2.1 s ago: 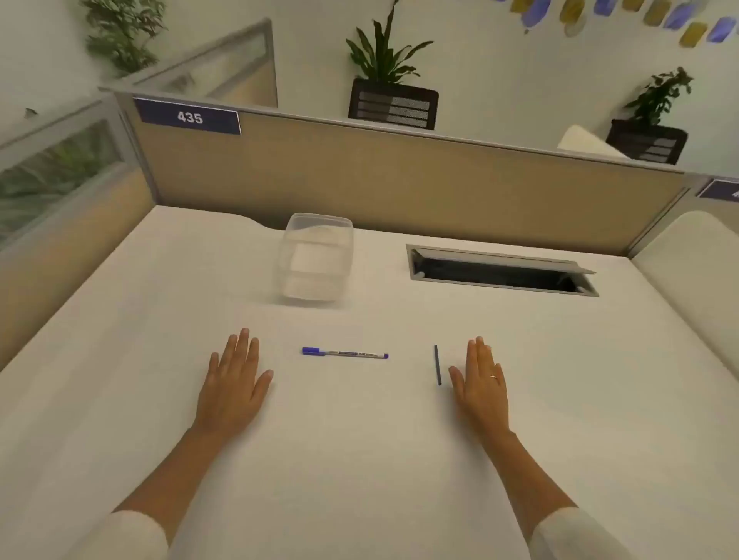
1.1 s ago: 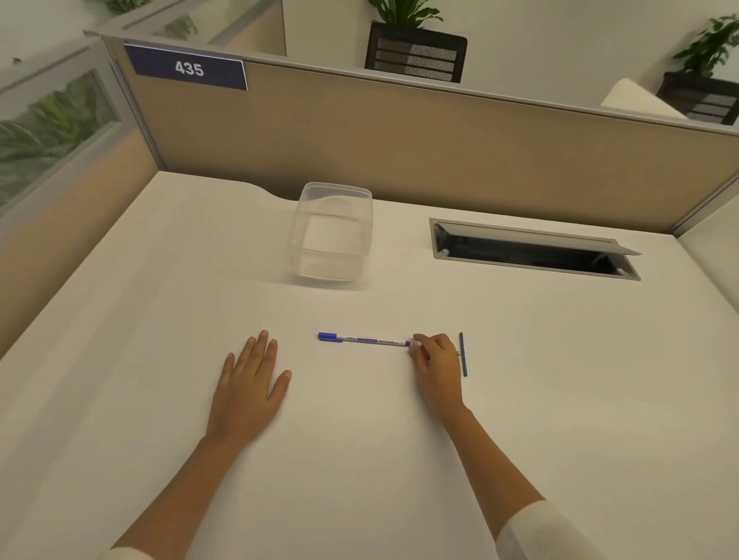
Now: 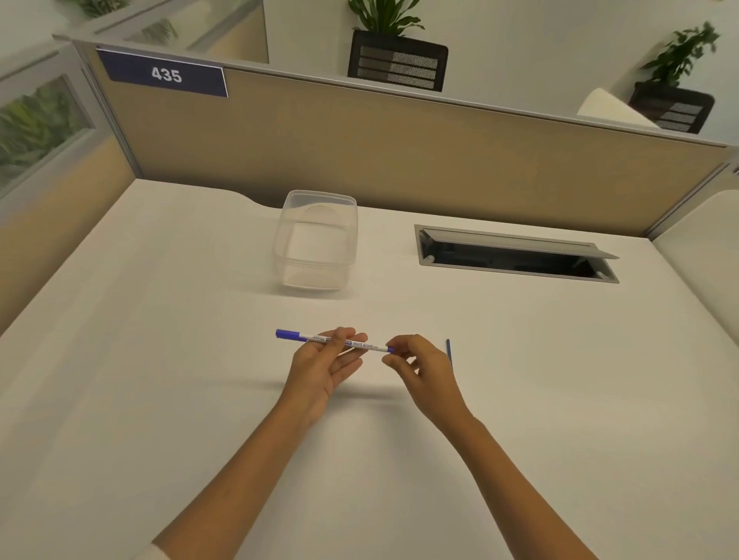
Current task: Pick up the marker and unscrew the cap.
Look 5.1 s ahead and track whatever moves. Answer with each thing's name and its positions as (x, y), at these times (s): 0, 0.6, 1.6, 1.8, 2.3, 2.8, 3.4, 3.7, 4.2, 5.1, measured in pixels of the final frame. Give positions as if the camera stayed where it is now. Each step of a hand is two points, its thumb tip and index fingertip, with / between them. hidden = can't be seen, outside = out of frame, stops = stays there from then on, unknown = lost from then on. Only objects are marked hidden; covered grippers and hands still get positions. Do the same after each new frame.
white marker with blue cap: (334, 342) (331, 324) (337, 320) (333, 319) (335, 320) (332, 322) (334, 324) (334, 327) stops
small blue end cap: (391, 350) hidden hidden (391, 330) (392, 333) (392, 337) (395, 338) hidden hidden (394, 343)
left hand: (345, 331)/(354, 333) (337, 316)/(348, 323) (344, 312)/(355, 316) (336, 312)/(348, 314) (341, 312)/(353, 316) (336, 313)/(348, 317) (339, 316)/(348, 320) (341, 318)/(351, 323) stops
right hand: (387, 355)/(386, 352) (379, 334)/(393, 365) (394, 317)/(403, 351) (381, 341)/(389, 335) (394, 323)/(402, 351) (387, 342)/(390, 339) (382, 341)/(387, 346) (393, 331)/(394, 352) (389, 339)/(392, 342) (391, 327)/(389, 363)

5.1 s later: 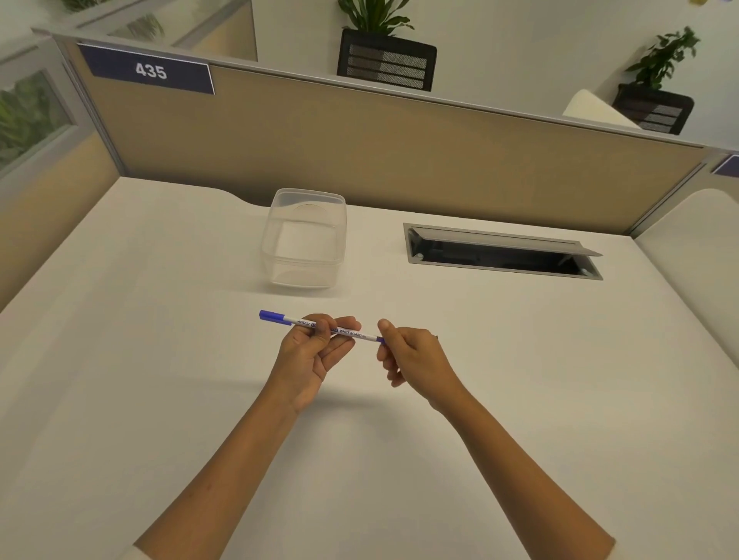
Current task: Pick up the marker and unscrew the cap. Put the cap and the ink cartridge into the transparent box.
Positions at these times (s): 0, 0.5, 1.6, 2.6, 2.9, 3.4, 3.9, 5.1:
white marker with blue cap: (321, 327) (316, 327) (314, 331) (305, 340) (347, 323) (338, 312) (338, 294) (335, 302)
small blue end cap: (381, 339) hidden (379, 341) (372, 352) stops
left hand: (326, 319)/(336, 324) (323, 320)/(333, 324) (321, 325)/(330, 328) (319, 339)/(323, 342) (347, 329)/(348, 334) (343, 317)/(346, 316) (345, 299)/(345, 302) (344, 310)/(347, 310)
right hand: (379, 323)/(377, 359) (377, 330)/(377, 352) (377, 344)/(378, 341) (388, 359)/(384, 350) (387, 358)/(387, 349) stops

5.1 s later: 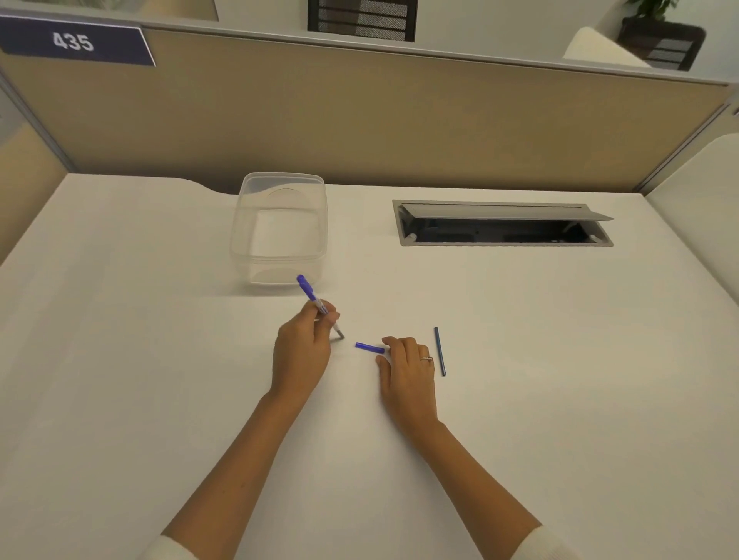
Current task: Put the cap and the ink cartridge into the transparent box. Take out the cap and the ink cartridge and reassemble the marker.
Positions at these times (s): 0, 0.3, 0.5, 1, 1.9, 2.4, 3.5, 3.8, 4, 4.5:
white marker with blue cap: (319, 305) (275, 278) (273, 310) (269, 341) (198, 300) (201, 294) (214, 309) (212, 322) (213, 332) (267, 365)
thin dark blue ink cartridge: (339, 334) (323, 331) (323, 331) (323, 331) (297, 305) (284, 220) (299, 235) stops
thin dark blue ink cartridge: (440, 351) (440, 351) (440, 351) (440, 351) (440, 351) hidden hidden (432, 337) (432, 348) (415, 372)
left hand: (330, 312)/(334, 312) (301, 283)/(289, 275) (282, 310)/(287, 309) (270, 341)/(281, 345) (208, 297)/(213, 298) (210, 294)/(217, 293) (222, 308)/(227, 306) (224, 321)/(230, 321) (226, 333)/(232, 332) (277, 365)/(285, 362)
right hand: (385, 358)/(385, 343) (386, 359)/(385, 346) (385, 361)/(385, 347) (386, 349)/(394, 333) (316, 311)/(307, 305) (291, 221)/(293, 222) (361, 238)/(367, 247) (425, 337)/(436, 338) (437, 349)/(437, 362) (419, 356)/(422, 349)

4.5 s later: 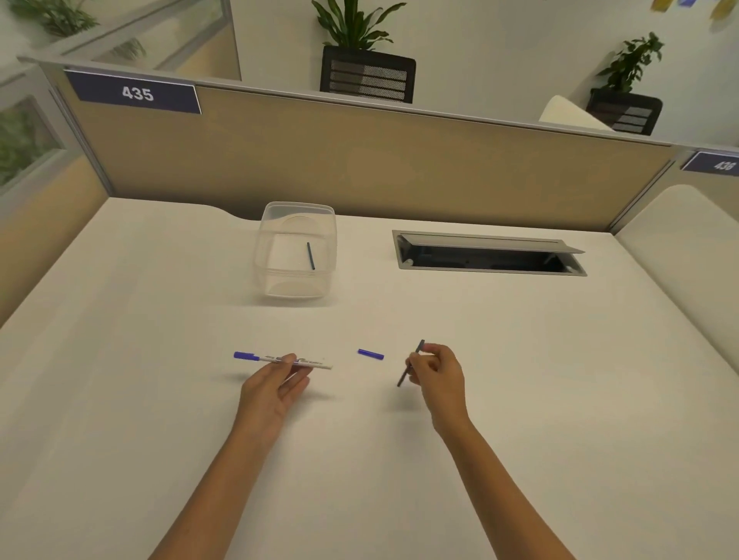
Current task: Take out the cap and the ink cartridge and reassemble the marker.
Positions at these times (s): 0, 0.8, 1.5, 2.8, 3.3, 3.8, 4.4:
white marker with blue cap: (283, 360) (327, 352) (318, 353) (297, 369) stops
small blue end cap: (371, 354) (371, 354) (371, 354) (351, 370) (355, 371) (353, 378) hidden
thin dark blue ink cartridge: (411, 363) (400, 346) hidden hidden hidden hidden hidden
left hand: (291, 360)/(298, 359) (334, 350)/(340, 348) (325, 351)/(331, 347) (306, 368)/(311, 364) (310, 369)/(312, 365) stops
right hand: (415, 357)/(417, 351) (407, 340)/(404, 339) (390, 337)/(390, 332) (364, 373)/(356, 371) (359, 377)/(352, 368) (359, 378)/(355, 379) (351, 376)/(353, 384)

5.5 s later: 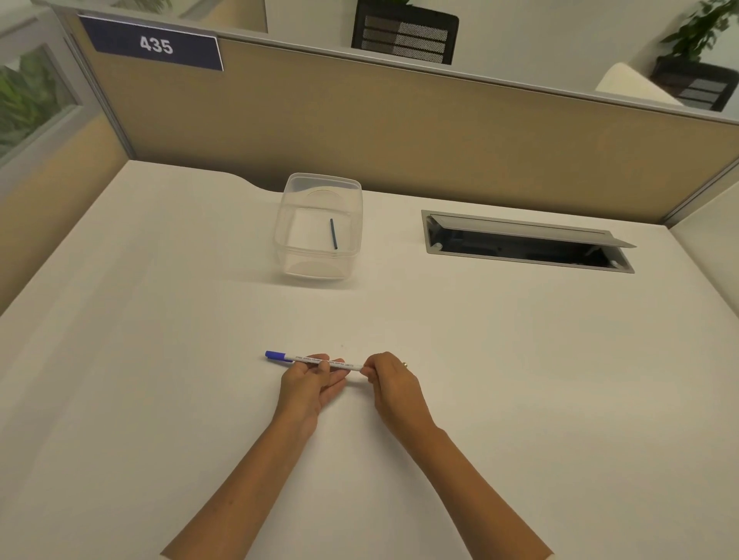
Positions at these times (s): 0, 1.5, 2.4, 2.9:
white marker with blue cap: (316, 363) (353, 357) stops
left hand: (328, 362)/(330, 357) (303, 350)/(313, 352) (308, 356)/(308, 339) (310, 368)/(293, 335)
right hand: (370, 366)/(369, 373) (401, 364)/(398, 356) (401, 358)/(398, 342) (418, 367)/(435, 337)

